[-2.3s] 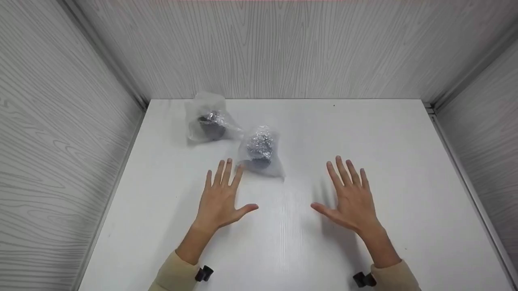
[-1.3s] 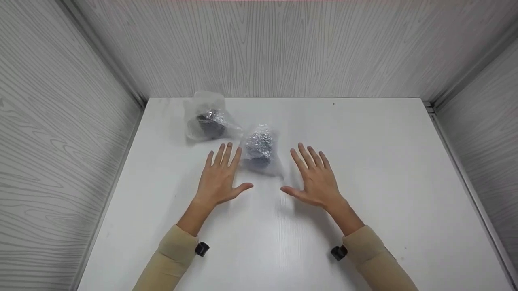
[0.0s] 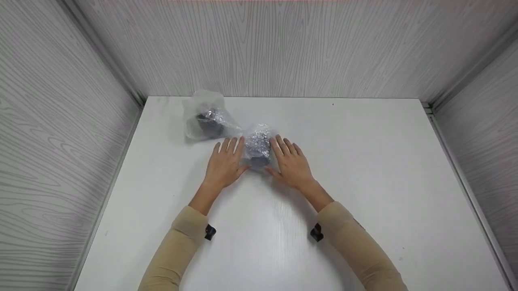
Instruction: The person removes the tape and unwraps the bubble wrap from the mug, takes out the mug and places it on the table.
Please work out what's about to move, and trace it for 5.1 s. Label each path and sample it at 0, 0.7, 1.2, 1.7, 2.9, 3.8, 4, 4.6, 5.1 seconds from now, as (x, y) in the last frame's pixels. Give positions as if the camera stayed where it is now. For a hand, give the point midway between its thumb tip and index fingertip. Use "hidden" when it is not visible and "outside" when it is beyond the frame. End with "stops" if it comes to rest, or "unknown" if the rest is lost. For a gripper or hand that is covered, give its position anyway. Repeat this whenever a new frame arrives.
dark blue mug: (258, 152) (259, 151) (259, 152) (261, 152) (272, 157) (281, 164) (283, 166) (289, 169) (293, 173)
clear bubble wrap sheet: (259, 149) (259, 148) (259, 148) (262, 149) (272, 153) (281, 159) (283, 162) (289, 165) (293, 170)
left hand: (244, 148) (246, 145) (245, 146) (248, 147) (258, 153) (267, 160) (269, 162) (276, 168) (280, 172)
right hand: (265, 149) (262, 147) (263, 148) (265, 149) (276, 155) (286, 163) (288, 165) (295, 171) (299, 175)

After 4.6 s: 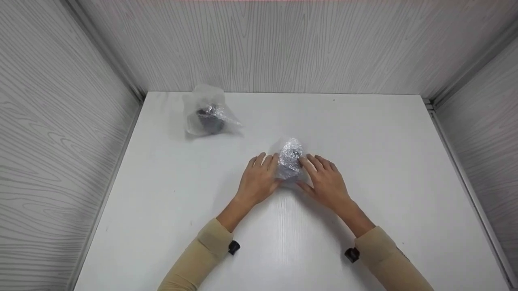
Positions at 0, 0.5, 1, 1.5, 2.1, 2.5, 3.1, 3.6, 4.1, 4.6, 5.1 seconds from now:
right hand: (295, 166) (300, 171) (301, 172) (302, 172) (295, 165) (287, 164) (285, 161) stops

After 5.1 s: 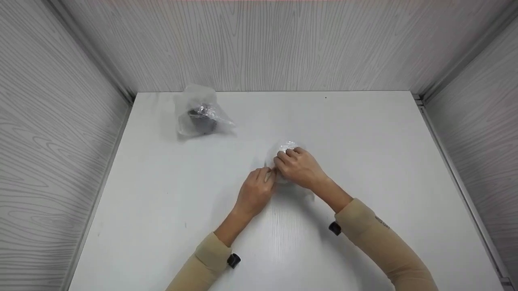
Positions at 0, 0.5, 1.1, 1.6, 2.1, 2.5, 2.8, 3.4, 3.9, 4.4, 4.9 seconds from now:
clear bubble wrap sheet: (279, 158) (279, 158) (280, 158) (280, 160) (281, 163) (284, 163) (285, 164) (286, 165) (289, 166) (291, 167) (295, 167)
right hand: (276, 158) (276, 157) (275, 157) (278, 155) (277, 154) (280, 151) (283, 151) (290, 151) (299, 151) (309, 151) (324, 150)

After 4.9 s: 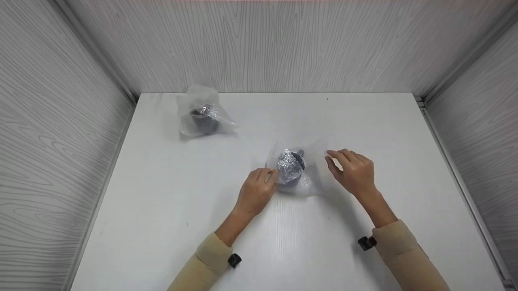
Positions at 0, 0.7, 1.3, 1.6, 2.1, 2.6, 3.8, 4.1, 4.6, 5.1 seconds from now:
clear bubble wrap sheet: (296, 168) (300, 168) (304, 168) stops
right hand: (325, 150) (338, 149) (345, 149) (345, 150) (346, 150) (344, 150) (351, 155) (341, 156) (318, 159) (302, 166)

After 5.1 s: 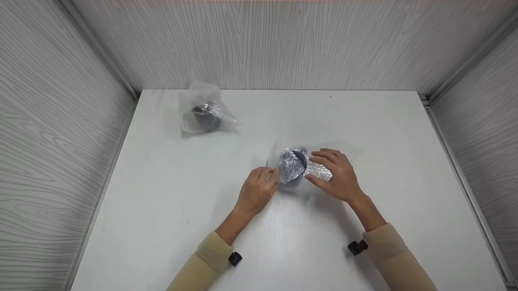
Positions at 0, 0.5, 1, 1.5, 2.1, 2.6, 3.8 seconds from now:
clear bubble wrap sheet: (307, 167) (305, 168) (304, 167) (304, 167) (303, 167) (301, 167) (296, 169)
left hand: (273, 169) (273, 170) (273, 170) (272, 170) (270, 170) (266, 170) (249, 169)

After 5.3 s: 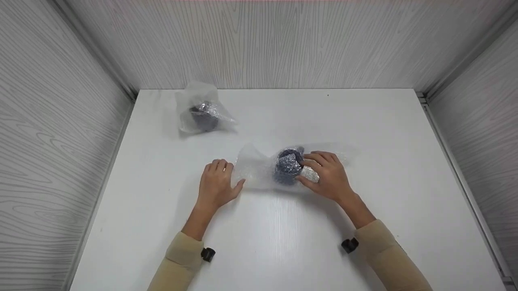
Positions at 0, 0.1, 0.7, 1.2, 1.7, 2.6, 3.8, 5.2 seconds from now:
clear bubble wrap sheet: (286, 169) (286, 169) (285, 169) (285, 169) (285, 169) (286, 170) (283, 175) (280, 179)
left hand: (234, 169) (233, 170) (233, 164) (250, 158) (272, 161) (276, 161) (274, 179) (275, 198)

